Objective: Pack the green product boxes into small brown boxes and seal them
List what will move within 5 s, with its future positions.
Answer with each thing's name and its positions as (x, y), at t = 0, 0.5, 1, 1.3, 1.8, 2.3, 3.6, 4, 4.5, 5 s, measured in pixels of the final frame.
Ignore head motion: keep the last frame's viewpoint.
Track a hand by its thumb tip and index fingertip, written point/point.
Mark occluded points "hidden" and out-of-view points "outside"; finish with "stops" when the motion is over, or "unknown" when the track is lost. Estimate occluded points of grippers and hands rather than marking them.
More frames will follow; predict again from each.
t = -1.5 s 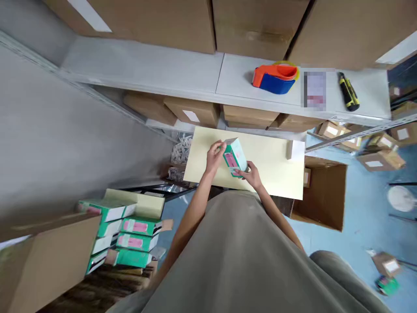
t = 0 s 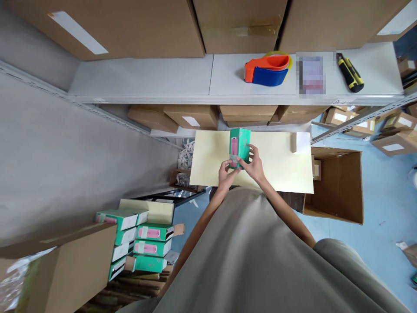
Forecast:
right hand: (238, 158)/(247, 145) (245, 157)/(251, 148) stops

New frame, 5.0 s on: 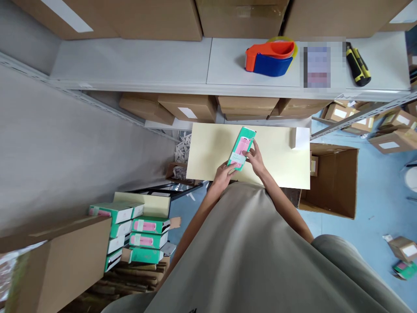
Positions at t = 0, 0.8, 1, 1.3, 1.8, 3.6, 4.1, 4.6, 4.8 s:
green product box with pink picture: (242, 149) (238, 144) (237, 144) (233, 147) (231, 153) (204, 140) (199, 137) stops
left hand: (237, 164)/(234, 161) (234, 160)/(224, 157) (229, 157)/(227, 161) (224, 148)/(227, 153) unknown
right hand: (242, 151)/(251, 137) (252, 132)/(250, 130) (246, 131)/(245, 128) (236, 157)/(233, 151) (236, 164)/(231, 158) (205, 133)/(206, 127) (184, 185)/(183, 185) (168, 222)/(165, 219) (144, 278)/(144, 279)

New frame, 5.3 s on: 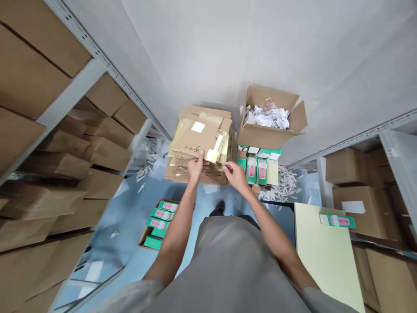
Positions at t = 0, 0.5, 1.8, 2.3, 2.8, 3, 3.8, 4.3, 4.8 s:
small brown cardboard box: (201, 139) hidden (373, 292) (387, 294) (365, 282) (361, 279) (376, 295) (369, 287) (373, 288)
right hand: (224, 167)/(221, 167) (245, 155)/(243, 154) (353, 304)/(350, 297) (365, 308)/(345, 294) (359, 291)/(345, 288) (344, 280)/(340, 283) (342, 303)/(338, 296) (351, 305)/(348, 297) (370, 302)/(364, 302)

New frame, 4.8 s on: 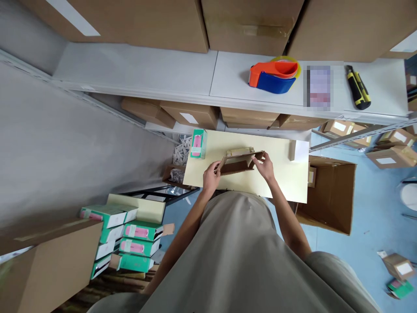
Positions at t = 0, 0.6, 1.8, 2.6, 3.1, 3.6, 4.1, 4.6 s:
orange and blue tape dispenser: (274, 76) (274, 76) (274, 76) (271, 76) (254, 147) (241, 164) (240, 173) (239, 175)
left hand: (217, 170)/(222, 162) (218, 169)/(221, 160) (219, 164)/(226, 163) (238, 99)/(249, 81) (228, 156)/(233, 160) (226, 164)/(226, 160) (232, 159)/(232, 161) (227, 165)/(228, 166)
right hand: (254, 156)/(259, 152) (251, 162)/(252, 162) (253, 169)/(253, 168) (268, 90)/(275, 76) (251, 153)/(249, 153) (236, 169)/(235, 169) (236, 180)/(241, 177) (236, 179)/(242, 178)

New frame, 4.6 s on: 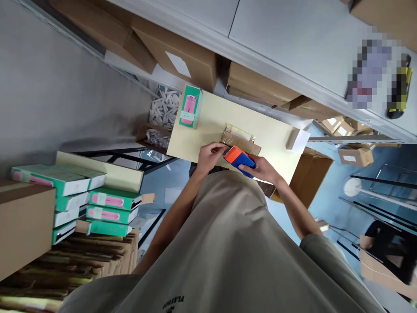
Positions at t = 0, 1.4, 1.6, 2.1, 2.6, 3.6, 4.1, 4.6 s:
small brown cardboard box: (240, 142) (241, 146) (241, 146) (240, 146) (241, 147) (251, 157) (251, 157) (243, 146)
orange and blue tape dispenser: (240, 162) (243, 151) (244, 150) (291, 169) (268, 163) (329, 38) (314, 38) (319, 39)
left hand: (229, 147)/(228, 148) (229, 134)/(231, 129) (229, 133)/(231, 131) (230, 133)/(228, 131) (229, 133)/(227, 132) (309, 101)/(328, 75) (266, 122)/(266, 104) (236, 146)/(224, 138)
right hand: (238, 166)/(242, 164) (236, 155)/(244, 157) (235, 154)/(245, 158) (283, 173)/(291, 177) (259, 166)/(268, 167) (323, 65)/(340, 47) (306, 65)/(335, 30) (243, 151)/(255, 149)

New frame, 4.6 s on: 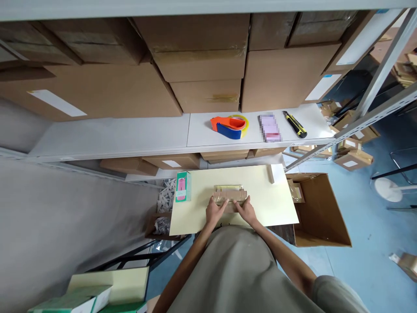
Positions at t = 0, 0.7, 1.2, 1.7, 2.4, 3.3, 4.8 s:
small brown cardboard box: (230, 197) (227, 191) (226, 198) (228, 199) (222, 202) outside outside
left hand: (226, 200)/(216, 197) (213, 209)/(211, 200) (210, 196)/(209, 190) (213, 205)/(213, 211) (214, 217)/(203, 203) outside unknown
right hand: (234, 201)/(246, 195) (247, 208)/(241, 200) (244, 190)/(241, 191) (248, 194)/(245, 194) (239, 201)/(240, 197) (116, 311)/(122, 297) outside

